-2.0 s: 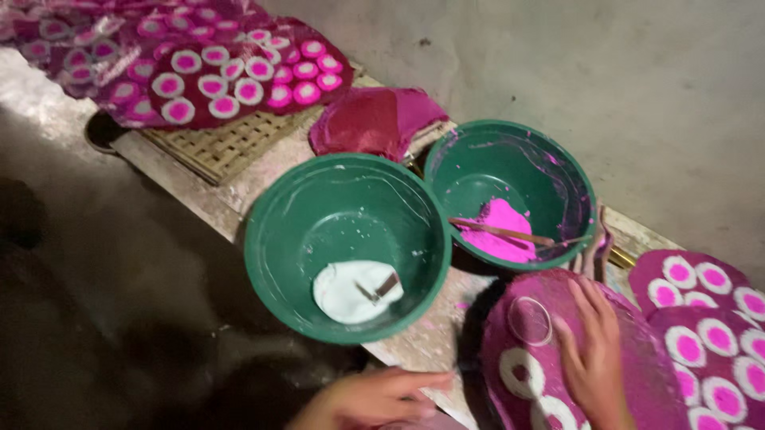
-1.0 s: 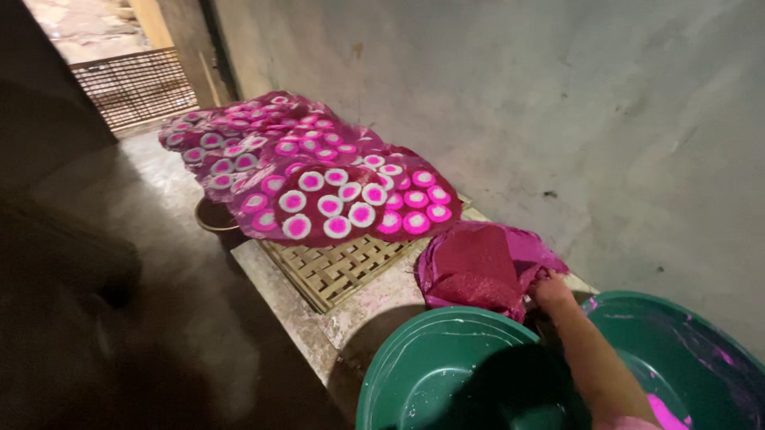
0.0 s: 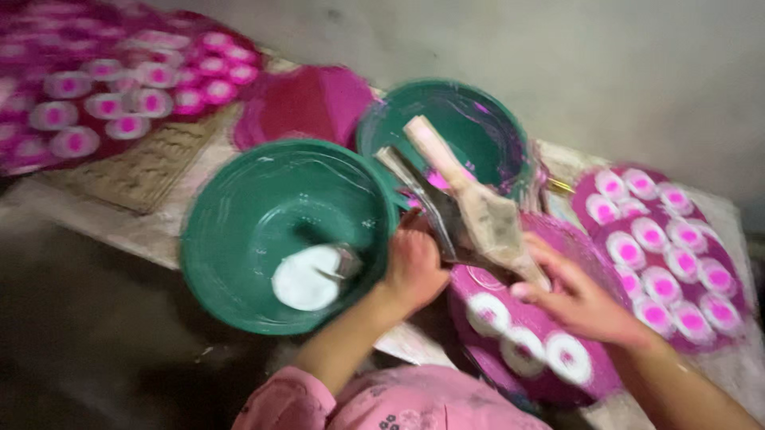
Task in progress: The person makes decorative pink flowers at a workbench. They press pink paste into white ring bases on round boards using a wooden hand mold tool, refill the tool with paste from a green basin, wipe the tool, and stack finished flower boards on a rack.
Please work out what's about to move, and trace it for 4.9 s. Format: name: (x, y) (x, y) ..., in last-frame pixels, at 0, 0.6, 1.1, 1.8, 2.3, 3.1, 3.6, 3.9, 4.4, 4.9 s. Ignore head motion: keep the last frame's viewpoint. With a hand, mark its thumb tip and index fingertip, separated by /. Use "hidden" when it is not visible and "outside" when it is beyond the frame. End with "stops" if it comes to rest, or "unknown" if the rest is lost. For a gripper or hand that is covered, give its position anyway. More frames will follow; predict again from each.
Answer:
wooden dough press with white plunger and brass barrel: (478, 221) (663, 332) (641, 337) (546, 331) (503, 299) (495, 297) (583, 287) (656, 325) (579, 358) (428, 423)
round pink mesh-covered board: (538, 311) (529, 320) (521, 303) stops
thin white guide ring: (486, 275) (486, 275) (483, 322) (490, 321) (490, 321) (490, 321) (490, 321) (485, 321) (485, 267) (485, 267)
left hand: (459, 250)/(454, 216) (460, 290)/(459, 272) (464, 355)/(483, 338) (452, 245)/(492, 254) (414, 234)/(433, 253) (419, 234)/(431, 251) (497, 310)/(488, 269) (483, 348)/(478, 279) (550, 395)/(576, 333) (399, 414)/(404, 401)
right hand: (521, 292)/(512, 247) (641, 409)/(616, 378) (617, 410)/(594, 377) (578, 365)/(552, 397) (529, 322)/(533, 359) (521, 322)/(521, 338) (623, 325)/(605, 341) (693, 387)/(625, 367) (593, 415)/(613, 372) outside/(491, 409)

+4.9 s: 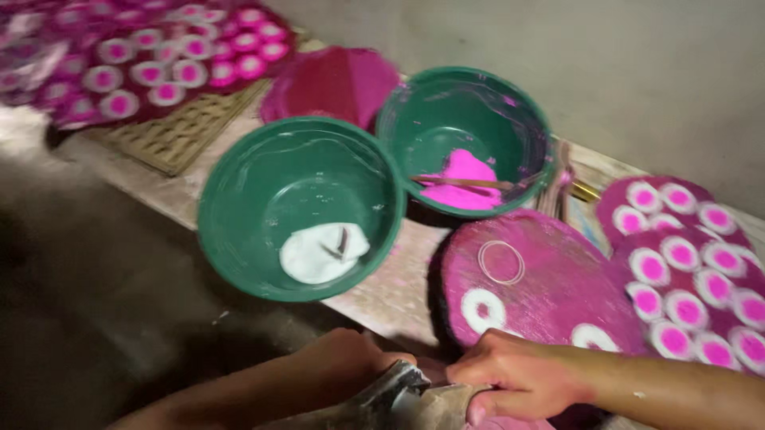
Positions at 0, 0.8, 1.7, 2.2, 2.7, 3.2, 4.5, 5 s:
wooden dough press with white plunger and brass barrel: (412, 400) (243, 215) (229, 228) (245, 215) (305, 236) (278, 217) (234, 182) (236, 168)
wooden-handled spatula with white paste: (338, 245) (338, 245) (324, 247) (307, 234) (298, 235) (290, 219) (260, 210) (280, 218)
lump of white dough: (320, 253) (320, 253) (320, 253) (281, 245) (305, 245) (325, 246) stops
left hand: (391, 391)/(397, 380) (254, 248)/(265, 240) (253, 235)/(243, 223) (263, 229)/(242, 201) (307, 257)/(307, 228) (282, 229)/(286, 203) (260, 197)/(228, 164) (248, 179)/(200, 141)
right hand: (470, 423)/(482, 399) (332, 210)/(324, 191) (338, 260)/(334, 257) (318, 229)/(308, 229) (309, 253)/(296, 237) (320, 221)/(314, 209) (287, 237)/(263, 202) (305, 238)/(293, 214)

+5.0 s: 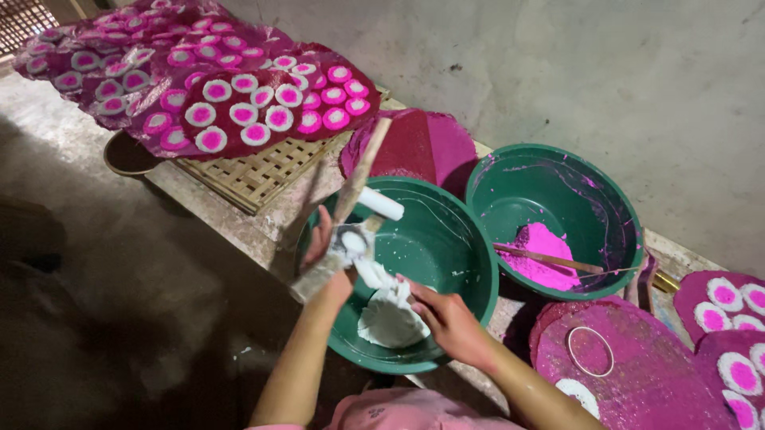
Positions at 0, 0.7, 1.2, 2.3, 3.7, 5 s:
wooden dough press with white plunger and brass barrel: (353, 227) (472, 317) (438, 355) outside (624, 373) outside
round pink mesh-covered board: (622, 376) (622, 376) (622, 376) (647, 412) (674, 404) (674, 404)
thin white guide ring: (591, 351) (591, 351) (591, 351) (591, 351) (591, 351) (580, 392)
wooden-handled spatula with white paste: (388, 282) hidden hidden (443, 324) stops
left hand: (362, 240)/(324, 198) (450, 356)/(451, 326) (449, 369)/(466, 341) (554, 396)/(553, 344) (544, 282)/(558, 294) (575, 425)/(597, 356)
right hand: (416, 307)/(405, 281) (547, 315)/(517, 240) (471, 388)/(472, 334) outside (674, 407)/outside outside

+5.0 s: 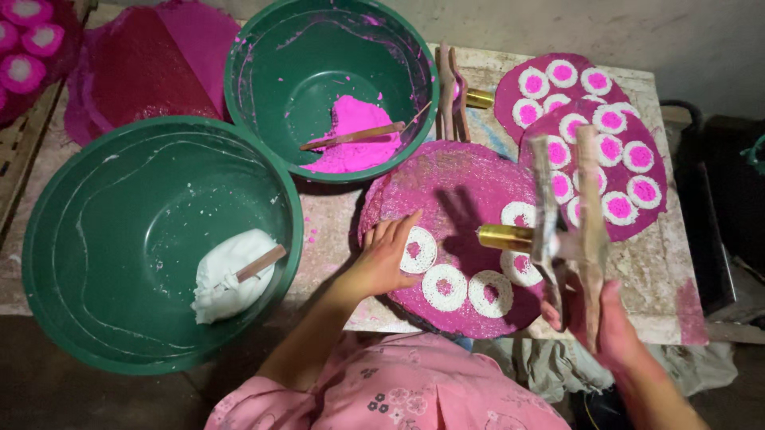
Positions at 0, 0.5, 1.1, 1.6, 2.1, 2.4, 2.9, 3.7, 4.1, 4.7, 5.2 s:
wooden dough press with white plunger and brass barrel: (568, 242) (601, 276) (579, 267) (483, 256) (427, 225) (439, 224) (422, 227) (583, 228) (644, 278) (436, 390) (249, 396)
thin white guide ring: (415, 250) (432, 186) (415, 232) (416, 251) (416, 251) (416, 251) (416, 251) (418, 248) (469, 237) stops
left hand: (417, 281)/(413, 212) (398, 194)/(391, 160) (409, 259)/(413, 249) (391, 195)/(421, 188) (327, 166)/(351, 184) (351, 172)/(368, 188) (335, 169)/(353, 188) (418, 278)/(418, 215) (459, 264)/(477, 205) (412, 389)/(428, 372) (209, 424)/(225, 390)
right hand: (623, 281)/(552, 279) (642, 323)/(554, 308) (622, 311)/(545, 295) (531, 283)/(499, 311) (460, 234)/(475, 270) (470, 232)/(476, 247) (455, 237)/(466, 257) (638, 285)/(574, 286) (668, 342)/(597, 334) (499, 415)/(507, 341) (379, 410)/(397, 353)

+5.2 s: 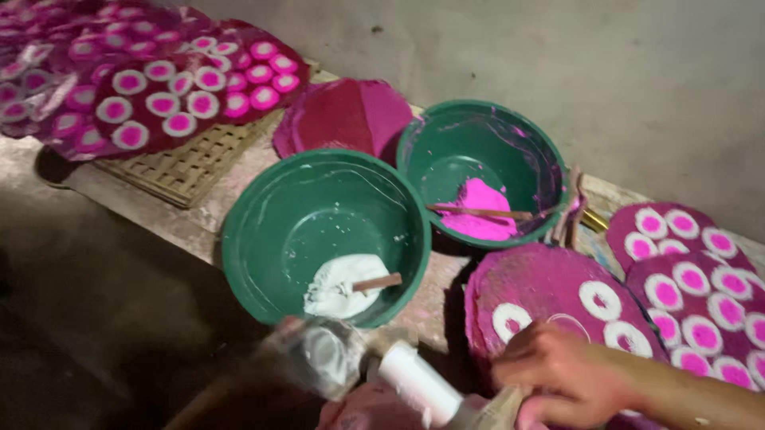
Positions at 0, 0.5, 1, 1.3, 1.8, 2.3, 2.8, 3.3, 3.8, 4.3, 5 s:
wooden dough press with white plunger and brass barrel: (388, 376) (270, 254) (252, 268) (248, 267) (263, 252) (327, 278) (324, 255) (285, 237) (278, 219) (365, 241) (354, 316)
wooden-handled spatula with white paste: (375, 283) (375, 283) (349, 244) (344, 274) (367, 271) (343, 282) (334, 272) (293, 225) (328, 245) hidden hidden
left hand: (341, 389)/(353, 370) (279, 288)/(284, 287) (278, 269)/(272, 251) (280, 266)/(256, 248) (289, 262)/(262, 232) (341, 296)/(339, 270) (336, 279)/(335, 248) (298, 245)/(282, 223) (299, 233)/(266, 194) (337, 298)/(371, 274) (342, 334)/(357, 301)
right hand: (517, 428)/(531, 392) (365, 246)/(355, 221) (368, 258)/(349, 246) (362, 287)/(347, 287) (391, 271)/(368, 262) (364, 295)/(352, 277) (362, 271)/(356, 257) (340, 262)/(308, 220) (350, 265)/(341, 238) (394, 224)/(380, 180) (376, 339)/(365, 304)

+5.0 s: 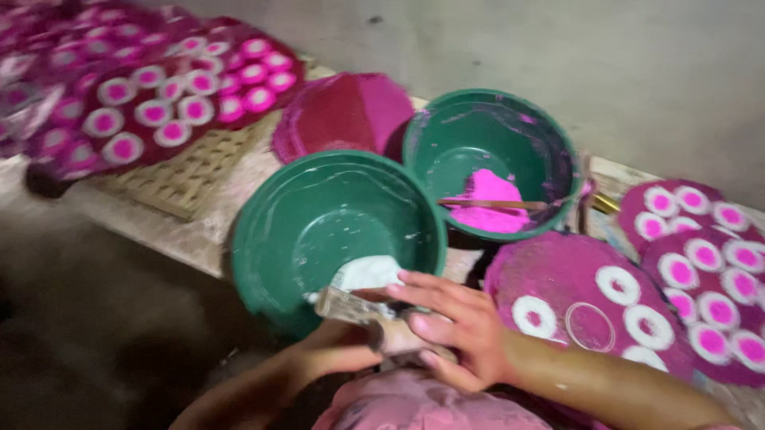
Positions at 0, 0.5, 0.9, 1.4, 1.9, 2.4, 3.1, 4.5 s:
wooden dough press with white plunger and brass barrel: (388, 328) (533, 337) outside outside outside outside outside (623, 388)
round pink mesh-covered board: (586, 322) (586, 322) (577, 335) (590, 328) (587, 329) (668, 335) (674, 323) (645, 340)
left hand: (372, 344)/(384, 308) (484, 316)/(480, 286) (515, 286)/(523, 286) (523, 327)/(528, 315) (508, 317)/(506, 292) (577, 328)/(571, 291) (570, 336)/(560, 293) (603, 270)/(657, 266)
right hand: (420, 355)/(410, 322) outside/(556, 378) outside outside outside outside outside/(712, 414) outside

